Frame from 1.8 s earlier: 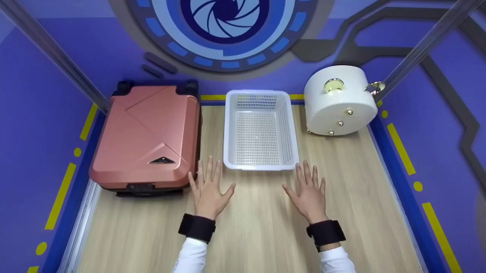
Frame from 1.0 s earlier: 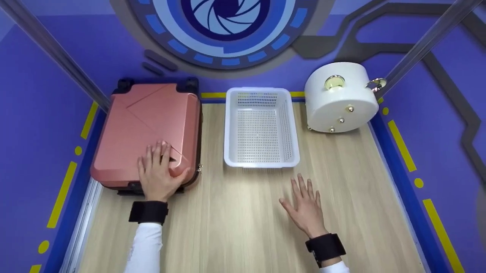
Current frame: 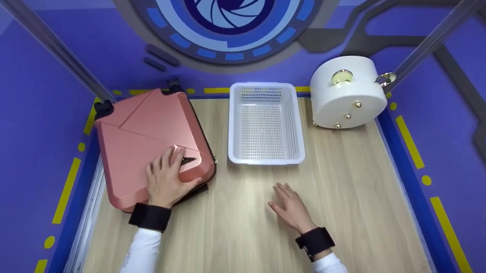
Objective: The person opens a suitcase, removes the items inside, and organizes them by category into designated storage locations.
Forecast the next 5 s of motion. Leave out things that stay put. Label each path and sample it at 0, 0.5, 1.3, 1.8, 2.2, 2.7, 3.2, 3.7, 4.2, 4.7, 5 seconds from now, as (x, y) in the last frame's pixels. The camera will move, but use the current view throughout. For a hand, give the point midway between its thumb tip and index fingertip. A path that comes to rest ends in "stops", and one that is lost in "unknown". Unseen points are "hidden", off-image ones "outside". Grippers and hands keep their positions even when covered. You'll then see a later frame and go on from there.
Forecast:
left hand: (196, 168) (196, 167) (195, 168) (196, 168) (200, 165) (205, 158) (204, 159) (180, 183) (183, 181) (192, 175) (196, 166)
right hand: (274, 196) (243, 187) (220, 166) (222, 171) (224, 172) (225, 176) (226, 175) (225, 176) (226, 174) (224, 177) (222, 179)

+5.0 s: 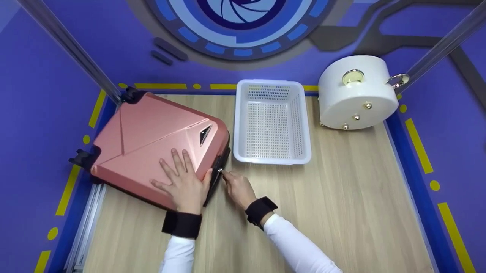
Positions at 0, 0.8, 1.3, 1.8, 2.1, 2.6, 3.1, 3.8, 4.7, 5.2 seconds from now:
pink hard-shell suitcase: (161, 149) (162, 145) (161, 146) (160, 146) (160, 145) (161, 145) (162, 144) (163, 143) (163, 137) (162, 138)
left hand: (201, 163) (202, 179) (202, 180) (212, 164) (215, 157) (217, 153) (211, 165) (212, 160) (211, 161) (219, 186)
right hand: (226, 177) (225, 180) (225, 179) (228, 177) (231, 178) (231, 181) (231, 181) (228, 183) (226, 182) (226, 152)

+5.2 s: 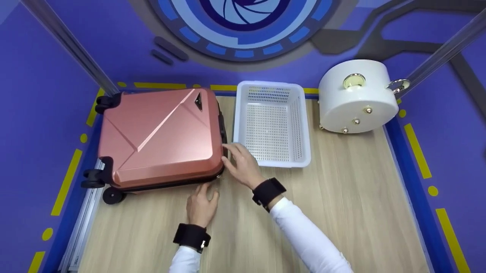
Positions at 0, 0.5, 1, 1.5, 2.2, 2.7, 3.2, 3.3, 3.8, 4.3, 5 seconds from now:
pink hard-shell suitcase: (161, 139) (161, 138) (161, 139) (161, 139) (161, 139) (160, 140) (160, 140) (160, 140) (158, 136) (162, 132) (173, 131)
left hand: (217, 188) (228, 185) (223, 189) (217, 193) (168, 202) (150, 204) (120, 199) (117, 196) (127, 204) (178, 211) (223, 189)
right hand: (225, 154) (200, 150) (198, 153) (199, 155) (198, 156) (198, 159) (197, 160) (197, 160) (202, 147) (212, 146) (199, 161)

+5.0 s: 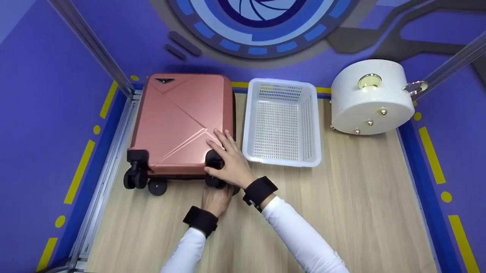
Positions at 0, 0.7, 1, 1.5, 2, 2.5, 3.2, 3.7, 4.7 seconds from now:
left hand: (232, 185) (230, 196) (223, 193) (179, 193) (156, 200) (142, 187) (136, 160) (137, 157) (198, 168)
right hand: (210, 157) (212, 156) (215, 155) (217, 152) (218, 152) (217, 153) (216, 155) (218, 168) (219, 169)

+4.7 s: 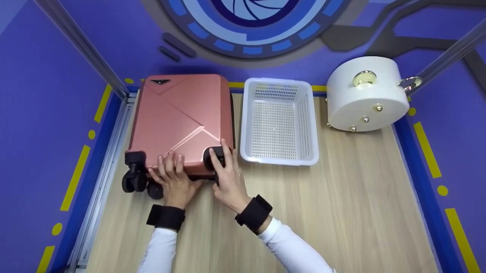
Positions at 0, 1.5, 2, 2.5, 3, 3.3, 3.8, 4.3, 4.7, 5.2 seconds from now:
pink hard-shell suitcase: (182, 127) (163, 116) (143, 115) (127, 114) (123, 117) stops
white perforated plastic basket: (279, 122) (279, 122) (279, 122) (279, 122) (279, 122) (279, 122) (279, 122) (278, 123) (278, 124) (278, 140)
left hand: (197, 169) (154, 155) (127, 155) (76, 154) (65, 163) (76, 167) (174, 169) (260, 164) (265, 167) (265, 184)
right hand: (217, 170) (217, 182) (216, 183) (215, 183) (216, 183) (215, 184) (271, 158) (313, 150) (314, 152) (316, 170)

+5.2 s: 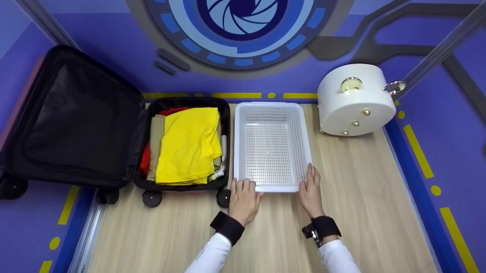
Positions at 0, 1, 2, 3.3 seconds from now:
folded yellow garment: (188, 145) (188, 145) (186, 141) (229, 116)
left hand: (261, 190) (184, 142) (177, 151) (227, 123)
right hand: (310, 174) (252, 146) (204, 148) (258, 122)

